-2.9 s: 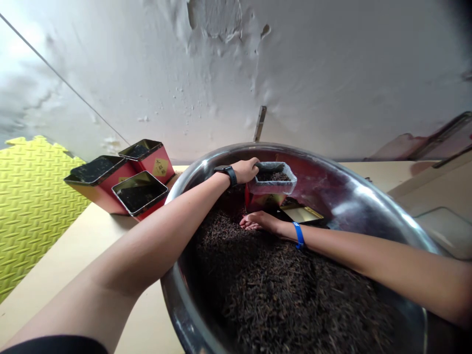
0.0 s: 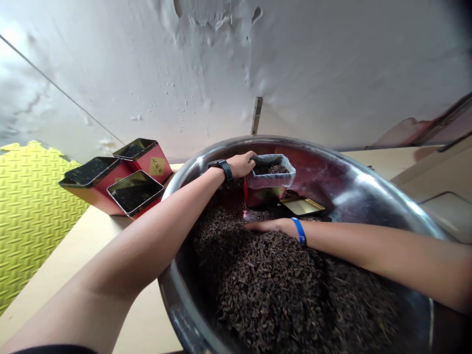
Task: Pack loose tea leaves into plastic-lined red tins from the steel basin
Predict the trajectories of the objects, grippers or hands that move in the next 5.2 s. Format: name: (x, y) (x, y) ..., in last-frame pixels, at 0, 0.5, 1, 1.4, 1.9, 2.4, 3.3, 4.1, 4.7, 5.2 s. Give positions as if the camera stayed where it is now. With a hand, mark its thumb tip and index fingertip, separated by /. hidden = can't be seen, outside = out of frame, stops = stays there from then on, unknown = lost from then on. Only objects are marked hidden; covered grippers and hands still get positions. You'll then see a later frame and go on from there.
clear plastic liner bag: (271, 170) (271, 170) (271, 171) (271, 171) (276, 169) (273, 192) (274, 173) (272, 175) (264, 185) (270, 183)
red square tea tin: (265, 189) (265, 189) (265, 189) (266, 187) (271, 178) (270, 196) (269, 186) (267, 190) stops
left hand: (253, 161)/(256, 157) (253, 161)/(256, 157) (254, 162)/(256, 157) (253, 162)/(256, 157) (254, 162)/(258, 160) (263, 169)/(262, 172) (256, 163)/(256, 166) (255, 163)/(256, 165) (257, 164)/(257, 164) (268, 165)/(269, 164)

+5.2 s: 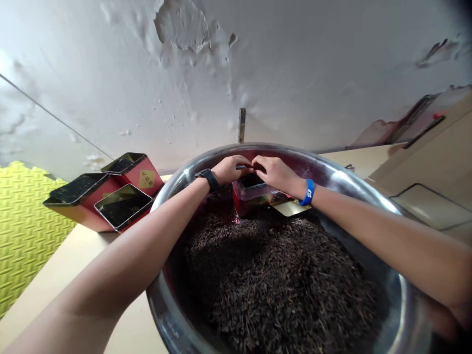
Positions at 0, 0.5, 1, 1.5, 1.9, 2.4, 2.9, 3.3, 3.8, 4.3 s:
right hand: (257, 172)/(251, 170) (254, 174)/(254, 175) (254, 173)/(250, 173) (254, 171)/(251, 173) (254, 172)/(253, 175) (255, 169)/(255, 173) (255, 165)/(260, 175) (257, 165)/(255, 175) (258, 170)/(255, 176) (257, 172)/(260, 176)

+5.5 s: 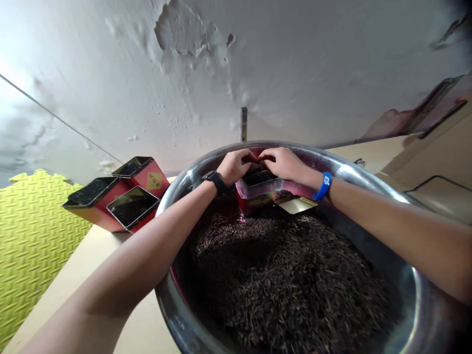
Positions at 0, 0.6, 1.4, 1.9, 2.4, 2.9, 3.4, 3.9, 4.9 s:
clear plastic liner bag: (260, 184) (261, 181) (253, 181) (254, 183) (256, 185) (255, 186) (253, 187) (246, 189) (259, 179)
red square tea tin: (258, 198) (254, 197) (249, 197) (245, 201) (254, 196) (253, 196) (252, 197) (248, 200) (255, 193)
left hand: (256, 165)/(257, 162) (252, 172)/(248, 174) (255, 168)/(262, 165) (251, 175)/(262, 173) (244, 170)/(257, 169) (242, 171)/(257, 168) (242, 170)/(260, 166) (245, 165)/(245, 167) (241, 166)/(250, 168)
right hand: (263, 162)/(258, 164) (216, 275)/(202, 236) (210, 278)/(206, 261) (232, 193)/(228, 187) (251, 166)/(248, 158) (250, 167)/(245, 156) (248, 172)/(240, 154) (232, 190)/(229, 181) (242, 259)/(228, 244)

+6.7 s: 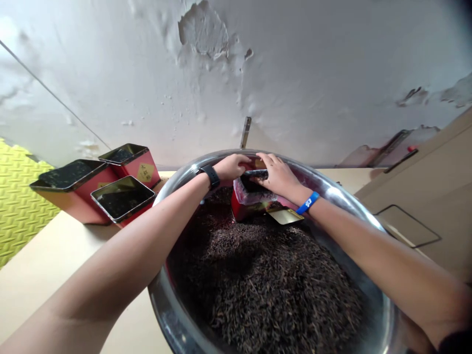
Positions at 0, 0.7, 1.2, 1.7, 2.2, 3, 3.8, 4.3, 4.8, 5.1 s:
right hand: (254, 177)/(257, 156) (224, 248)/(219, 226) (215, 261)/(220, 250) (247, 165)/(248, 162) (259, 158)/(262, 157) (259, 159)/(261, 157) (261, 167)/(258, 162) (272, 175)/(258, 179) (273, 175)/(257, 179) (270, 164)/(270, 175)

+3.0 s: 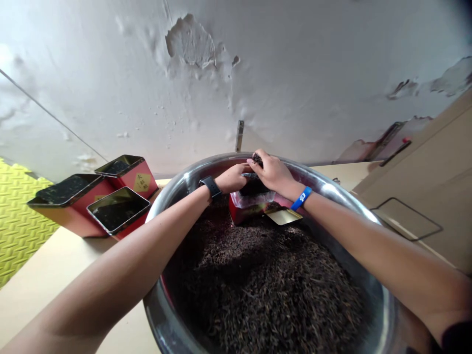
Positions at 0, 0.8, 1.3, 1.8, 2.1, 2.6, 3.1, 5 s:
clear plastic liner bag: (253, 197) (253, 191) (252, 189) (250, 189) (253, 185) (255, 184) (250, 180) (254, 174)
left hand: (246, 180)/(262, 176) (240, 173)/(242, 173) (235, 170)/(233, 180) (237, 172)/(233, 181) (237, 171)/(237, 172) (238, 178)/(235, 182) (236, 170)/(233, 172) (262, 181)/(266, 168)
right hand: (250, 163)/(254, 160) (253, 170)/(251, 166) (265, 178)/(252, 182) (266, 178)/(251, 182) (264, 166)/(265, 177) (265, 172)/(270, 176) (262, 169)/(268, 175) (259, 167)/(252, 165)

